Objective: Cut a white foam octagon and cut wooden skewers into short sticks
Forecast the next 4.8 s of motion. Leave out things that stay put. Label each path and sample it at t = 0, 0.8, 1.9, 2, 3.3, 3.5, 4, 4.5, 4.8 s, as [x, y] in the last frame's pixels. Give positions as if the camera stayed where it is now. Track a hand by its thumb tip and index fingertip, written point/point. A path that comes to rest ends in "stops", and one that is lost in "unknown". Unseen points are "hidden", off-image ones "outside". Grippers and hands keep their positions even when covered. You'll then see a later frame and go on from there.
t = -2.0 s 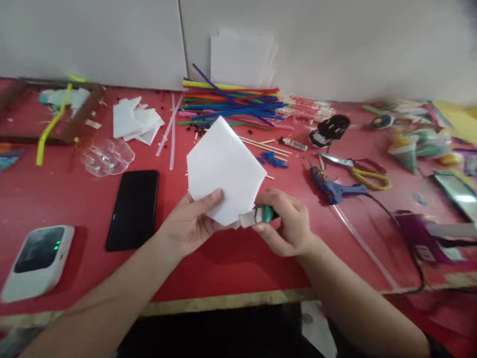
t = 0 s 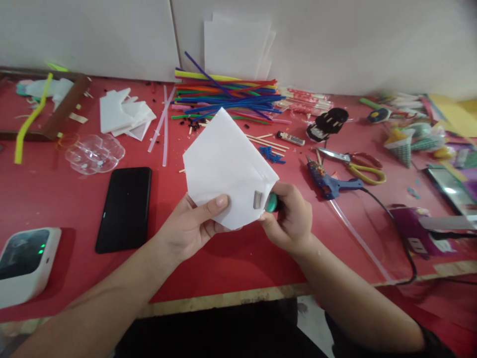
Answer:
white foam sheet: [228, 170] [224, 172] [225, 168] [225, 169] [212, 164] [210, 163] [217, 172] [220, 177] [222, 180]
green and black utility knife: [271, 202] [277, 198] [275, 205] [274, 206] [277, 195] [279, 192] [272, 201] [272, 208] [275, 213]
left hand: [231, 195]/[228, 168] [223, 197]/[218, 163] [219, 189]/[210, 160] [220, 189]/[211, 160] [206, 183]/[201, 164] [202, 182]/[197, 163] [217, 186]/[209, 162] [220, 187]/[211, 162] [221, 189]/[217, 166]
right hand: [249, 212]/[261, 197] [256, 208]/[266, 189] [259, 222]/[260, 200] [258, 221]/[260, 201] [269, 204]/[261, 187] [272, 200]/[263, 183] [263, 212]/[255, 196] [263, 221]/[254, 204] [266, 225]/[257, 212]

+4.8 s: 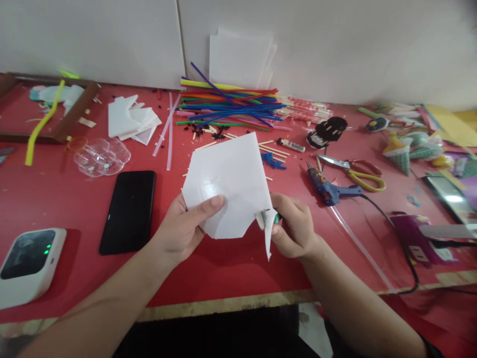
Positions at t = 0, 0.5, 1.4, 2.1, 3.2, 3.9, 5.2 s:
white foam sheet: [226, 185] [227, 189] [237, 195] [244, 207] [239, 205] [248, 212] [199, 176]
green and black utility knife: [277, 218] [276, 217] [284, 216] [289, 217] [286, 212] [293, 210] [285, 213]
left hand: [225, 193]/[220, 171] [226, 196]/[224, 176] [233, 209]/[235, 192] [236, 220]/[238, 204] [231, 216]/[235, 201] [242, 221]/[241, 212] [198, 172]/[191, 163]
right hand: [268, 230]/[259, 217] [268, 232]/[256, 212] [270, 229]/[264, 209] [274, 223]/[267, 201] [274, 225]/[265, 198] [275, 214]/[271, 198] [268, 222]/[269, 208]

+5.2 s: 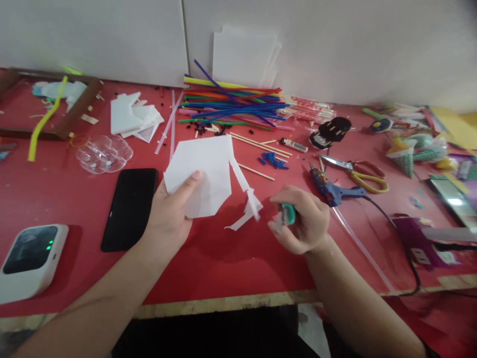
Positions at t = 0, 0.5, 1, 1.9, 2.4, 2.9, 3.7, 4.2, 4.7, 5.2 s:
white foam sheet: [201, 175] [234, 196] [221, 183] [236, 188] [238, 192] [239, 195] [228, 190] [236, 191] [234, 191] [242, 198]
green and black utility knife: [288, 213] [290, 210] [272, 203] [271, 209] [276, 213] [276, 215] [287, 209] [277, 213] [275, 214] [277, 218]
left hand: [201, 171]/[193, 161] [232, 194]/[220, 181] [218, 185]/[212, 170] [237, 194]/[225, 170] [237, 198]/[227, 170] [239, 204]/[230, 181] [223, 198]/[209, 162] [236, 194]/[227, 169] [233, 196]/[222, 168] [239, 206]/[228, 172]
right hand: [271, 222]/[271, 207] [264, 203]/[267, 206] [257, 211]/[257, 188] [265, 219]/[260, 208] [268, 224]/[265, 214] [269, 224]/[269, 219] [274, 213]/[269, 209] [268, 222]/[264, 213] [268, 222]/[265, 216] [269, 221]/[271, 221]

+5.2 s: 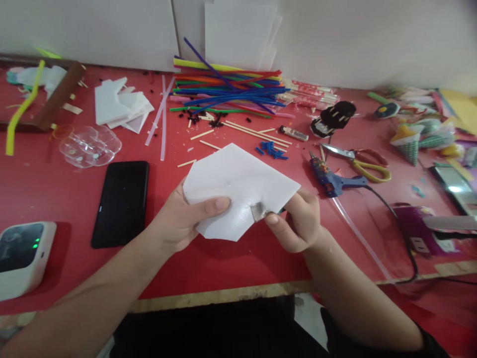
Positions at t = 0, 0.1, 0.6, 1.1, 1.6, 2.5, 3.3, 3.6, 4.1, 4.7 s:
white foam sheet: [236, 190] [236, 190] [237, 197] [241, 202] [240, 205] [235, 204] [228, 168] [183, 154] [190, 155] [208, 169]
green and black utility knife: [274, 211] [274, 211] [267, 216] [265, 208] [264, 205] [263, 189] [270, 169] [259, 174] [263, 188] [275, 183]
left hand: [232, 198]/[222, 163] [232, 201]/[223, 165] [233, 208]/[228, 171] [239, 215]/[227, 184] [240, 217]/[229, 186] [240, 216]/[232, 187] [212, 174]/[203, 164] [174, 156]/[160, 140] [186, 164]/[172, 146] [203, 168]/[195, 150]
right hand: [265, 214]/[267, 214] [265, 214]/[269, 214] [270, 217]/[276, 223] [278, 212]/[267, 209] [276, 211]/[266, 201] [272, 206]/[262, 189] [277, 191]/[273, 157] [273, 191]/[259, 159] [257, 193]/[235, 180] [267, 188]/[260, 176]

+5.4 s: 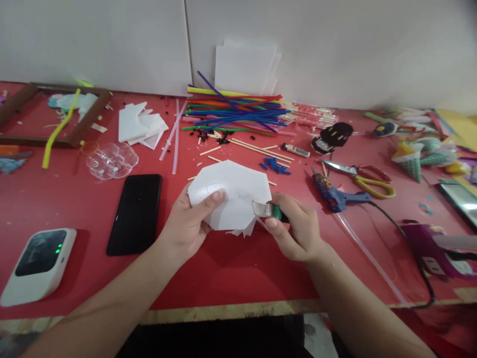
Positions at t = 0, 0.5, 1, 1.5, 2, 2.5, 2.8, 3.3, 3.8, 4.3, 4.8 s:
white foam sheet: [230, 194] [229, 194] [231, 198] [233, 204] [236, 208] [234, 210] [224, 194] [207, 170] [203, 170] [192, 167] [189, 167]
green and black utility knife: [274, 211] [276, 213] [280, 216] [284, 218] [286, 219] [287, 211] [284, 200] [283, 197] [308, 206] [341, 233] [341, 233]
white foam scraps: [245, 231] [245, 231] [245, 231] [245, 231] [245, 231] [245, 231] [245, 231] [245, 231] [245, 231] [243, 224] [243, 206]
left hand: [224, 188]/[212, 171] [225, 188]/[212, 169] [224, 190]/[215, 172] [230, 196]/[216, 177] [230, 201]/[220, 179] [231, 203]/[219, 184] [223, 189]/[216, 176] [199, 178]/[191, 164] [198, 182]/[193, 169] [191, 180]/[183, 167] [187, 179]/[179, 164]
right hand: [266, 219]/[261, 210] [267, 220]/[261, 212] [270, 225]/[262, 211] [269, 227]/[264, 214] [275, 231]/[267, 206] [279, 221]/[267, 200] [271, 207]/[268, 184] [267, 195]/[269, 186] [291, 201]/[297, 199] [222, 244]/[242, 188] [225, 210]/[235, 191]

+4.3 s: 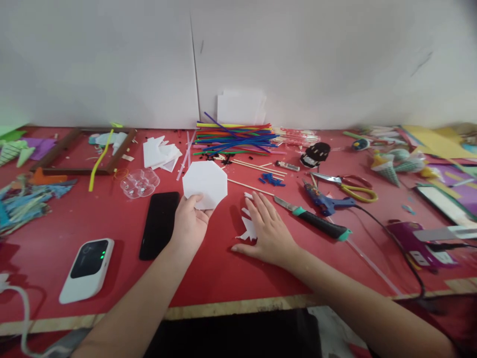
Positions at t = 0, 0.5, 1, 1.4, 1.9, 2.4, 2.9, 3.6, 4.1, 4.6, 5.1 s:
white foam sheet: [205, 184] [203, 184] [206, 185] [202, 182] [197, 177] [194, 177] [230, 191] [232, 202] [241, 217] [240, 202] [236, 201]
white foam scraps: [249, 227] [247, 214] [247, 216] [244, 197] [167, 139] [166, 150] stops
left hand: [205, 194]/[198, 185] [202, 194]/[195, 182] [205, 195]/[199, 184] [201, 192]/[193, 179] [195, 188]/[188, 176] [191, 187]/[183, 174] [222, 199]/[221, 188] [228, 204]/[220, 194] [238, 207]/[233, 202] unknown
right hand: [232, 249]/[245, 200] [232, 219]/[239, 203] [237, 220]/[242, 211] [235, 203]/[237, 194] [159, 137]/[168, 130] [172, 124]/[172, 112] [246, 196]/[249, 203] [257, 209]/[256, 210] [260, 207]/[262, 212] [267, 205]/[262, 207] [271, 192]/[267, 200]

